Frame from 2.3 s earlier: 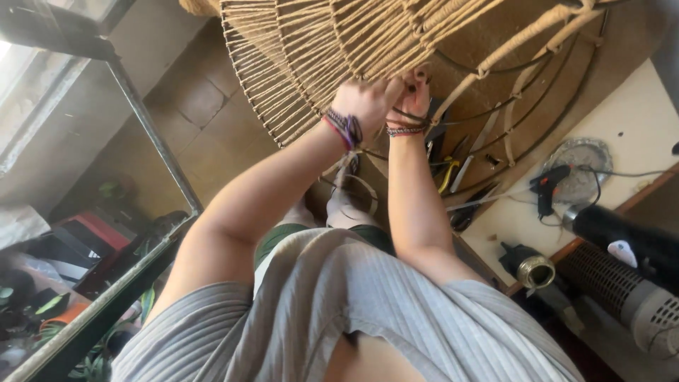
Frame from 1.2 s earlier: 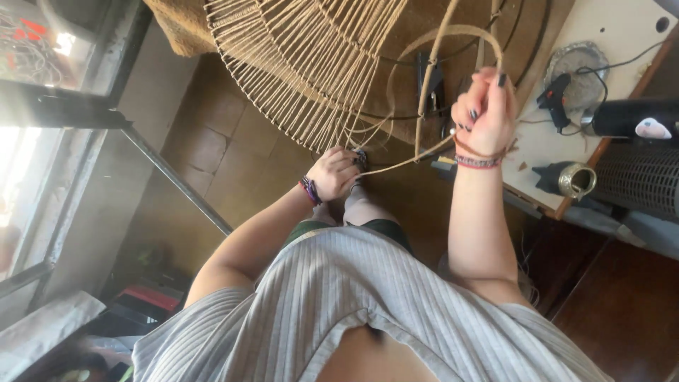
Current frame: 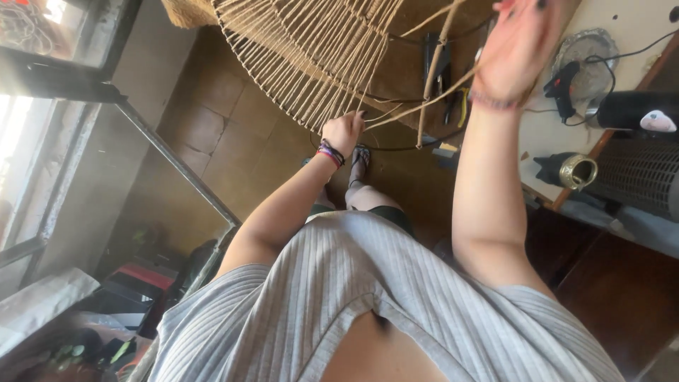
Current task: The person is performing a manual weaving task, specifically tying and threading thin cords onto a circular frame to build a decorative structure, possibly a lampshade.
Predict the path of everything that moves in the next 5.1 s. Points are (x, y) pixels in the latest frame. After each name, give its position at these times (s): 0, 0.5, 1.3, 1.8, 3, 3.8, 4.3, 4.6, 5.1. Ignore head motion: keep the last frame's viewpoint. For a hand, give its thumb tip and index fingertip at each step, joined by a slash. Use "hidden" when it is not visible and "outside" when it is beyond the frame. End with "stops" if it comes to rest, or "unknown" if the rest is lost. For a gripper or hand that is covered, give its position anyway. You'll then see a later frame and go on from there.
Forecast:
loose tan weaving cord: (430, 102) (413, 51) (402, 148) (415, 60) (409, 147) (414, 103) (395, 153) (402, 174) (389, 139)
left hand: (360, 113)/(360, 131) (358, 109)/(357, 102) (370, 102)/(378, 103) (367, 120)/(373, 114) (342, 150)/(344, 147) (354, 149)/(358, 154) (340, 150)/(347, 149) (338, 154)/(346, 157) (345, 148)/(347, 148)
right hand: (513, 38)/outside (434, 128)/(432, 135) (365, 100)/(364, 103) (399, 77)/(394, 77) (402, 141)/(408, 145) (356, 136)/(355, 135) (429, 168)/(419, 175) (411, 181)/(407, 172) (392, 102)/(376, 96)

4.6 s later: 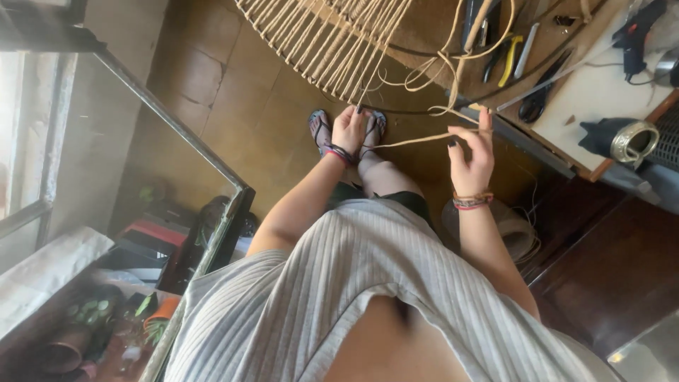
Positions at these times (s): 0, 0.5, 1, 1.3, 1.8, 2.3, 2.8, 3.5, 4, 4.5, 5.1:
loose tan weaving cord: (437, 133) (422, 88) (409, 93) (408, 84) (472, 1) (457, 36) (427, 55) (430, 54) (424, 62) (473, 31) (419, 54)
black binder clip: (564, 20) (564, 20) (564, 20) (564, 20) (564, 20) (564, 20) (586, 8) (410, 27) (400, 38) stops
left hand: (360, 106)/(370, 110) (366, 97)/(367, 96) (401, 55)/(399, 76) (381, 107)/(383, 112) (391, 43)/(404, 43) (401, 41)/(413, 41) (383, 60)/(393, 64) (394, 49)/(408, 59) (398, 53)/(412, 58) (454, 22)/(467, 22) (390, 56)/(409, 45)
right hand: (451, 143)/(448, 133) (439, 41)/(418, 34) (376, 26)/(379, 23) (397, 16)/(397, 21) (413, 39)/(413, 42) (560, 27)/(561, 13) (594, 17)/(594, 13) (421, 22)/(422, 17) (411, 33)/(414, 12) (470, 79)/(460, 81) (432, 72)/(438, 52)

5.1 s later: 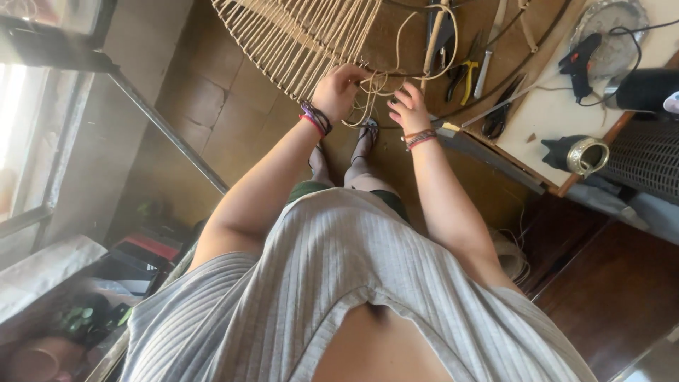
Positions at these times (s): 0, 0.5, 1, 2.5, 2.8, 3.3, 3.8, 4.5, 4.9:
loose tan weaving cord: (379, 85) (387, 84) (389, 101) (409, 103) (384, 126) (406, 109) (389, 112) (399, 122) (400, 120)
left hand: (350, 85)/(366, 76) (367, 110)/(380, 90) (390, 114)/(406, 120) (396, 133)/(400, 121) (339, 179)/(341, 178) (392, 159)/(401, 161) (374, 160)/(378, 160) (391, 157)/(392, 159) (399, 145)/(404, 155)
right hand: (393, 101)/(400, 84) (396, 89)/(394, 93) (384, 164)/(371, 160) (386, 171)/(377, 175) (465, 51)/(446, 61) (403, 164)/(385, 148) (403, 156)/(388, 148) (441, 88)/(428, 86) (409, 160)/(392, 158)

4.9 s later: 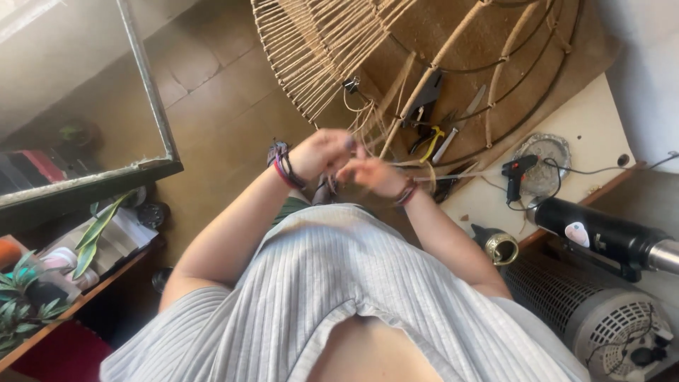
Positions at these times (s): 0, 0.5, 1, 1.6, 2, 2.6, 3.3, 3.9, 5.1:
loose tan weaving cord: (366, 127) (366, 130) (360, 117) (360, 117) (360, 105) (354, 122) (346, 143) (346, 119) (335, 128)
left hand: (356, 146)/(357, 158) (349, 153)/(351, 165) (338, 130)/(359, 125) (332, 145)/(349, 146) (325, 135)/(336, 135) (383, 63)/(400, 69) (292, 174)/(293, 176) (337, 140)/(348, 119) (325, 148)/(332, 142)
right hand: (359, 170)/(345, 161) (359, 163)/(343, 160) (337, 163)/(342, 174) (422, 50)/(401, 57) (438, 16)/(424, 20) (358, 156)/(342, 150) (394, 103)/(399, 99) (370, 128)/(361, 122) (363, 122)/(348, 127)

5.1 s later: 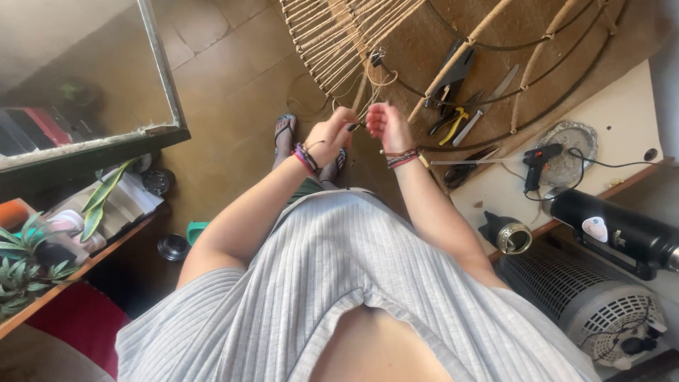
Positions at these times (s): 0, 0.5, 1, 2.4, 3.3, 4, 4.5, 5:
loose tan weaving cord: (361, 106) (375, 114) (362, 140) (391, 133) (385, 135) (367, 113) (368, 121) (380, 121)
left hand: (349, 128)/(357, 121) (334, 133)/(336, 134) (334, 159)/(328, 162) (382, 157)/(387, 163) (372, 145)/(381, 138) (352, 143)/(371, 126) (367, 146)/(384, 137) (371, 143)/(399, 128)
right hand: (390, 101)/(372, 105) (451, 59)/(447, 60) (422, 105)/(415, 104) (368, 172)/(364, 168) (373, 166)/(366, 171) (373, 159)/(372, 168) (380, 161)/(369, 161) (362, 177)/(355, 177)

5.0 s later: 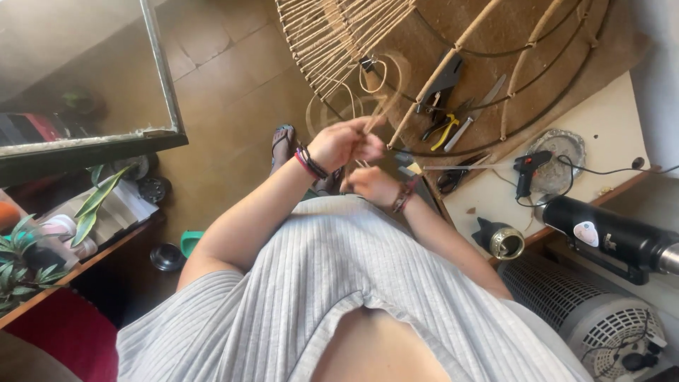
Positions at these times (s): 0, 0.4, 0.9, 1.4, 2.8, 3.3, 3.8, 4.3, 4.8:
loose tan weaving cord: (366, 125) (348, 122) (348, 160) (364, 130) (366, 170) (344, 125) (352, 114) (343, 112) (329, 126)
left hand: (357, 145)/(384, 131) (351, 145)/(368, 135) (311, 148)/(310, 140) (375, 141)/(378, 128) (329, 160)/(337, 162) (337, 146)/(347, 140) (354, 144)/(373, 143) (357, 143)/(378, 138) (348, 153)/(367, 159)
right hand: (350, 180)/(343, 180) (369, 172)/(360, 167) (410, 147)/(397, 150) (396, 131)/(385, 129) (421, 136)/(406, 131) (374, 161)/(363, 156) (359, 176)/(347, 175) (364, 171)/(351, 163) (366, 166)/(349, 162)

